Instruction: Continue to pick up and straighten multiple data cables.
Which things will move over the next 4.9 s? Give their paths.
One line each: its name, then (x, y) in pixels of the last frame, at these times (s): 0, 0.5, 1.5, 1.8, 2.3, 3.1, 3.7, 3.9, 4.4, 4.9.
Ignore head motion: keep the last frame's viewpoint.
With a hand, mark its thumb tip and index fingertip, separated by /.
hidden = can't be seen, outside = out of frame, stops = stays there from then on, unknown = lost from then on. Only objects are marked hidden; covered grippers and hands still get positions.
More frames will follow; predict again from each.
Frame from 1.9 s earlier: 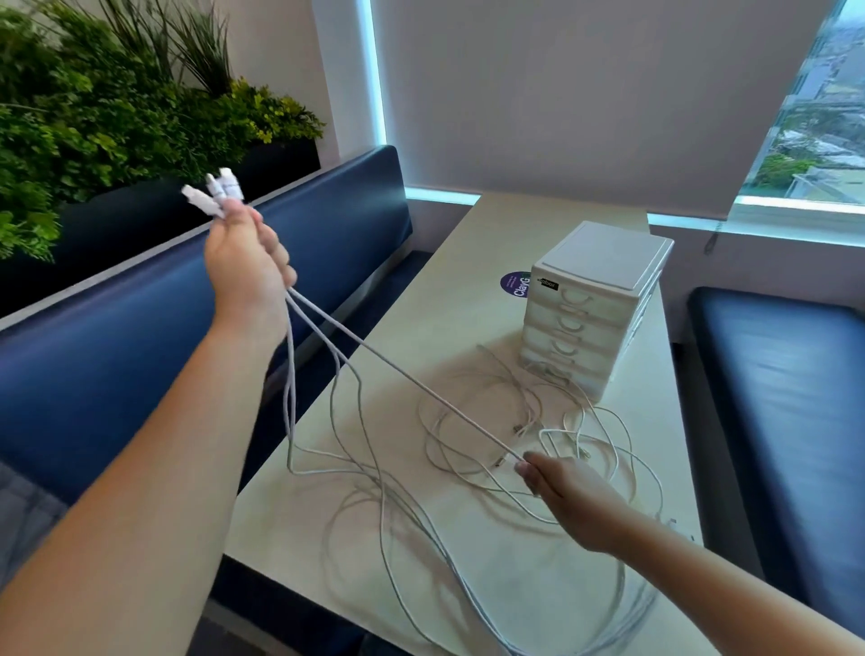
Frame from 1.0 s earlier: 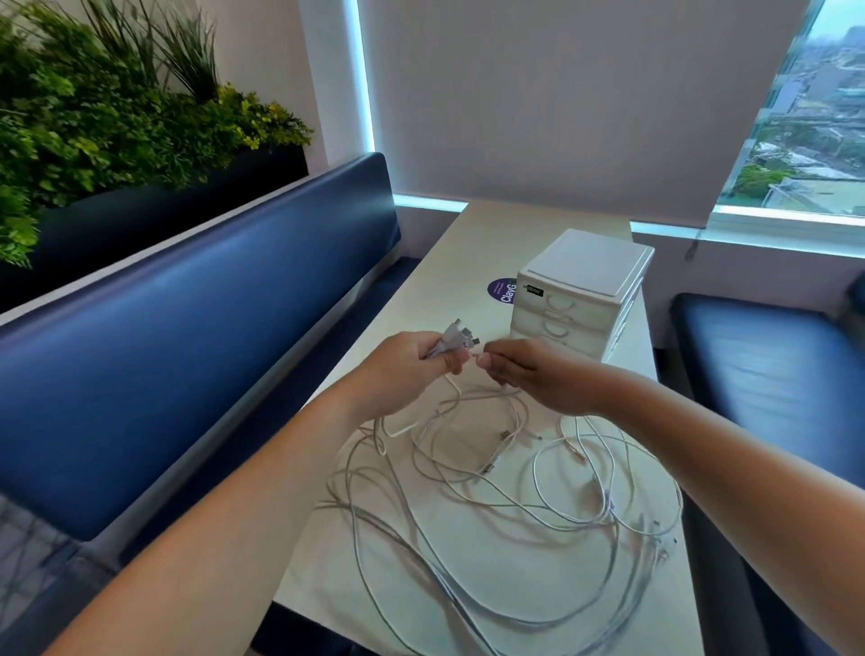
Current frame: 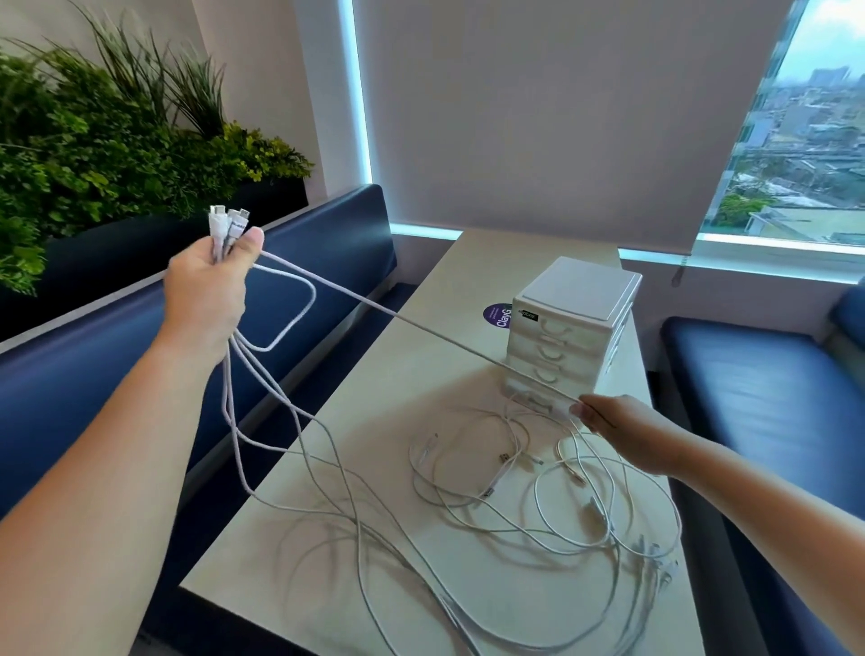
bundle of white data cables: (354, 517) (352, 535) (389, 551) (386, 548) (380, 550) (379, 548) (384, 549) (389, 553) (391, 548) (383, 540)
left hand: (254, 224)/(234, 263) (356, 295)/(353, 285) (479, 407)/(456, 421) (465, 401)/(438, 406) (457, 396)/(429, 402) (427, 404)/(407, 419) (449, 428)/(413, 441) (448, 452)/(421, 462) (393, 370)/(400, 390) (373, 346)/(368, 381)
right hand: (573, 405)/(599, 430) (549, 426)/(586, 450) (513, 404)/(543, 429) (501, 407)/(540, 434) (495, 402)/(523, 423) (550, 367)/(553, 385) (553, 397)/(533, 393) (571, 444)/(552, 451) (656, 592)/(647, 608) (409, 527)/(415, 438)

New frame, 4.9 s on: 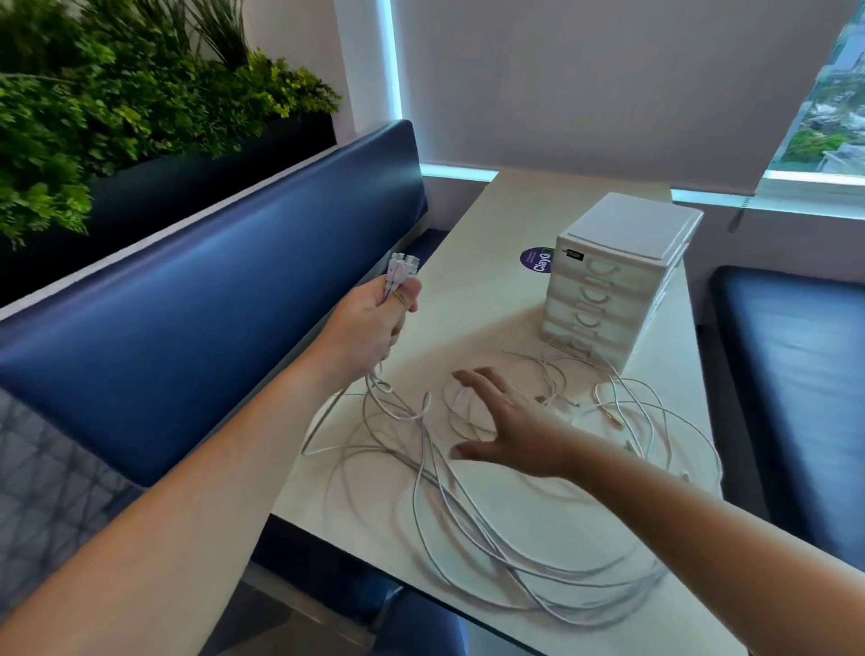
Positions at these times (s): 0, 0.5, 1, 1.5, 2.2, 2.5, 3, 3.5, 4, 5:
bundle of white data cables: (426, 460) (387, 445) (394, 364) (434, 371) (460, 360) (437, 369) (458, 355) (469, 349) (454, 377) (380, 411)
left hand: (415, 275)/(409, 310) (358, 213)/(360, 254) (333, 179)/(342, 214) (320, 109)/(333, 151) (268, 39)/(288, 93) (359, 115)/(359, 168) (455, 390)/(435, 369) (416, 317)/(401, 328) (368, 294)/(352, 309) (362, 270)/(352, 296)
right hand: (448, 452)/(453, 372) (311, 370)/(314, 376) (378, 377)/(382, 385) (433, 396)/(443, 411) (468, 386)/(486, 404) (451, 377)/(478, 399) (452, 361)/(465, 379) (483, 396)/(505, 415) (517, 474)/(551, 503) (392, 446)/(409, 369)

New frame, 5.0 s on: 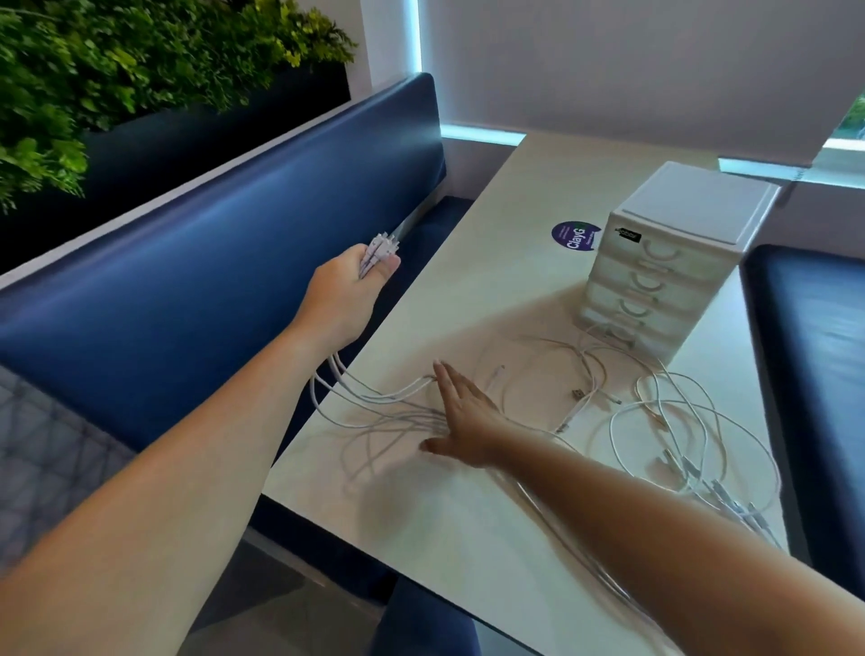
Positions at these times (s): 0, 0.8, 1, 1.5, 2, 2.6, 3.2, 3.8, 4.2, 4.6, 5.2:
bundle of white data cables: (412, 413) (392, 464) (403, 474) (436, 488) (452, 488) (448, 482) (439, 478) (432, 477) (411, 417) (405, 427) (435, 415)
white USB data cable: (581, 453) (581, 453) (581, 453) (581, 453) (581, 453) (581, 453) (579, 444) (590, 423) (577, 389) (567, 378) (550, 306)
left hand: (394, 251)/(382, 281) (367, 190)/(373, 227) (405, 208)/(401, 246) (494, 255)/(471, 287) (518, 271)/(486, 305) (507, 272)/(476, 304) (500, 275)/(469, 305) (505, 270)/(491, 299) (489, 240)/(479, 258) (494, 224)/(505, 240) (374, 129)/(382, 165)
right hand: (419, 443)/(438, 359) (413, 503)/(412, 476) (434, 497)/(412, 480) (532, 453)/(517, 444) (613, 394)/(604, 389) (610, 378)/(593, 379) (569, 414)/(559, 404) (591, 272)/(585, 279) (526, 249)/(528, 259) (485, 271)/(493, 286) (530, 318)/(539, 345)

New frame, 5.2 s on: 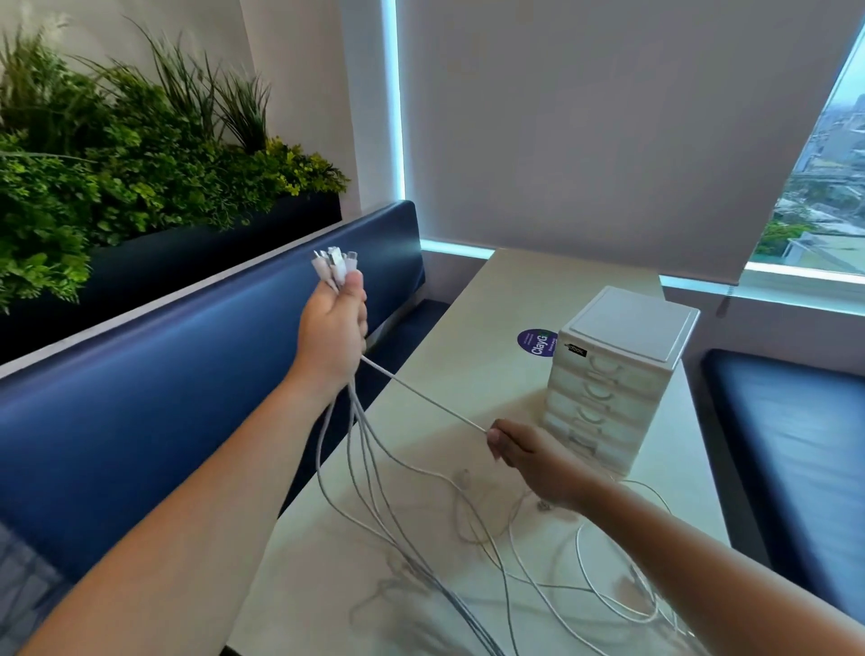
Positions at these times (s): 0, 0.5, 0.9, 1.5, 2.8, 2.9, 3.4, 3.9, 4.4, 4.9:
bundle of white data cables: (392, 534) (375, 554) (389, 557) (384, 509) (407, 532) (405, 526) (408, 526) (388, 546) (411, 559) (415, 537)
white USB data cable: (487, 433) (485, 408) (521, 443) (530, 412) (533, 381) (546, 393) (550, 388) (506, 373) (511, 351) (472, 306)
left hand: (349, 271)/(353, 300) (399, 312)/(398, 334) (459, 347)/(436, 378) (319, 236)/(323, 264) (447, 310)/(412, 344) (430, 299)/(396, 332) (364, 256)/(341, 293) (365, 262)/(356, 288) (491, 331)/(466, 362) (418, 266)/(381, 302)
right hand: (488, 430)/(497, 457) (493, 405)/(499, 429) (469, 358)/(480, 389) (533, 407)/(541, 436) (524, 367)/(534, 403) (538, 381)/(547, 414) (589, 410)/(597, 435) (589, 395)/(596, 421) (504, 328)/(516, 360) (528, 322)/(538, 350)

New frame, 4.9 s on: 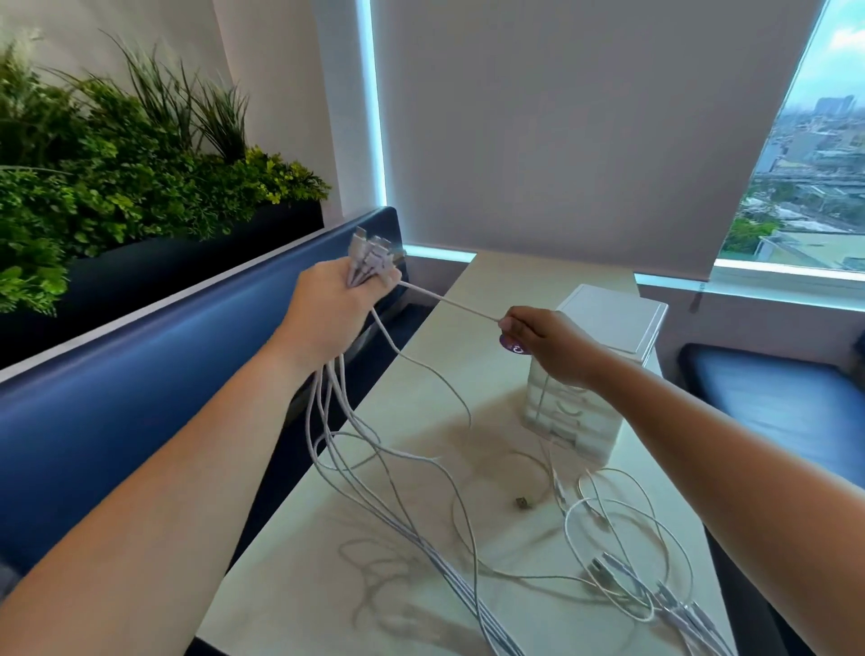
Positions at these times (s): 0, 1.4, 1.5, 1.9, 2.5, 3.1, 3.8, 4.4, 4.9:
bundle of white data cables: (399, 523) (417, 565) (419, 570) (421, 577) (412, 577) (416, 596) (388, 576) (372, 500) (391, 537)
white USB data cable: (439, 298) (477, 516) (479, 520) (478, 524) (479, 542) (508, 598) (476, 635) (428, 514) (462, 507)
left hand: (395, 266)/(360, 302) (494, 385)/(482, 407) (497, 377)/(470, 401) (490, 373)/(456, 398) (473, 374)/(442, 400) (366, 323)/(373, 347) (348, 295)/(354, 324) (241, 194)/(258, 228) (288, 227)/(296, 258)
right hand: (503, 318)/(513, 344) (516, 389)/(534, 420) (518, 397)/(535, 426) (519, 431)/(541, 454) (527, 443)/(553, 474) outside (401, 558)/(420, 455) (400, 519)/(405, 518) (476, 476)/(484, 490)

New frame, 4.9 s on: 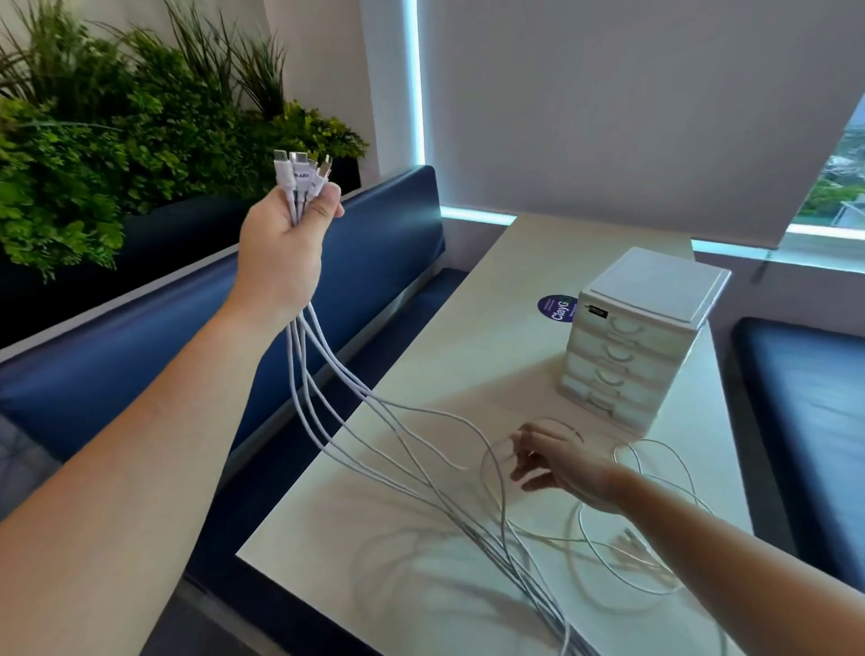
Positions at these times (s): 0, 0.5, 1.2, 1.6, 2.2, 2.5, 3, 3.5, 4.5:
bundle of white data cables: (426, 490) (437, 496) (446, 501) (455, 516) (455, 509) (460, 513) (459, 508) (465, 505) (389, 435)
white USB data cable: (497, 467) (543, 422) (559, 355) (526, 335) (568, 343) (577, 337) (563, 394) (539, 327) hidden
left hand: (328, 175)/(336, 209) (363, 207)/(369, 236) (465, 270)/(453, 299) (513, 334)/(489, 357) (440, 262)/(423, 290) (450, 264)/(435, 286) (463, 280)/(458, 291) (520, 314)/(503, 326) (400, 166)/(402, 202)
right hand: (510, 439)/(518, 454) (563, 381)/(539, 408) (523, 386)/(548, 393) (517, 408)/(529, 372) (691, 387)/(734, 444) (715, 308)/(740, 306) (667, 457)/(700, 484) (552, 340)/(548, 360) (344, 453)/(375, 348)

